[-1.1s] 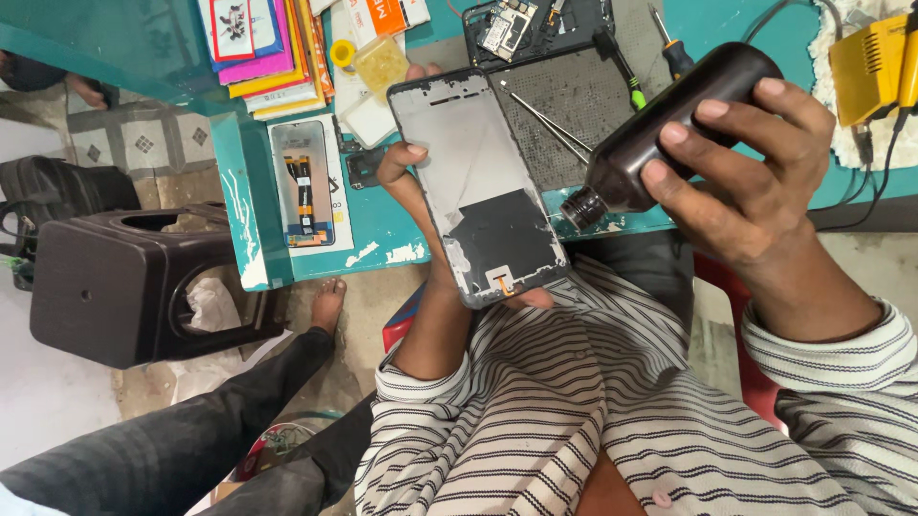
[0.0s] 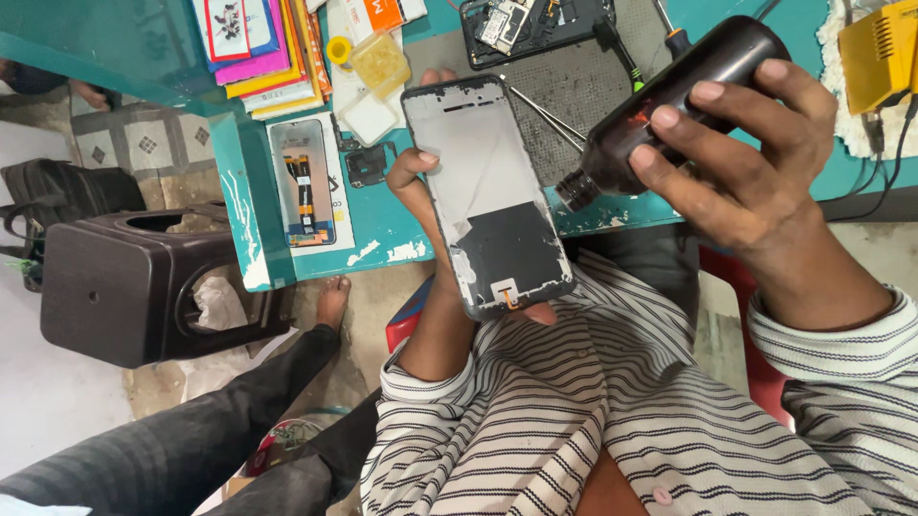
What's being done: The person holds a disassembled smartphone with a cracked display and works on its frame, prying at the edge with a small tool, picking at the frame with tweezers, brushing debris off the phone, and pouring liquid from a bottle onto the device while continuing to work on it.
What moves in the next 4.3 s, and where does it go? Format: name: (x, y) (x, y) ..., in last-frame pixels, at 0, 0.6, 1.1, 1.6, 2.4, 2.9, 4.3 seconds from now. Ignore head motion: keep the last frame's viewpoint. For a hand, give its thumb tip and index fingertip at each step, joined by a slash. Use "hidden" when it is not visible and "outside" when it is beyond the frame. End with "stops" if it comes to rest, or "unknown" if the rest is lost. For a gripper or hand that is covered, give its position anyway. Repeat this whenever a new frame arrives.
smartphone frame with cracked display: (488, 196) (488, 209) (493, 217) (496, 225) (499, 242) (488, 272) (356, 423)
dark brown bottle: (677, 110) (676, 111) (673, 110) (670, 96) (648, 86) (614, 102) hidden
left hand: (437, 161)/(434, 82) (426, 167)/(439, 84) (430, 172)/(447, 84) (436, 181)/(448, 89) (440, 200)/(453, 105) (428, 230)/(443, 134) (421, 462)/(322, 413)
right hand: (656, 144)/(637, 154) (651, 142)/(636, 156) (654, 139)/(632, 153) (640, 122)/(624, 134) (631, 124)/(621, 122) (614, 128)/(590, 121) unknown

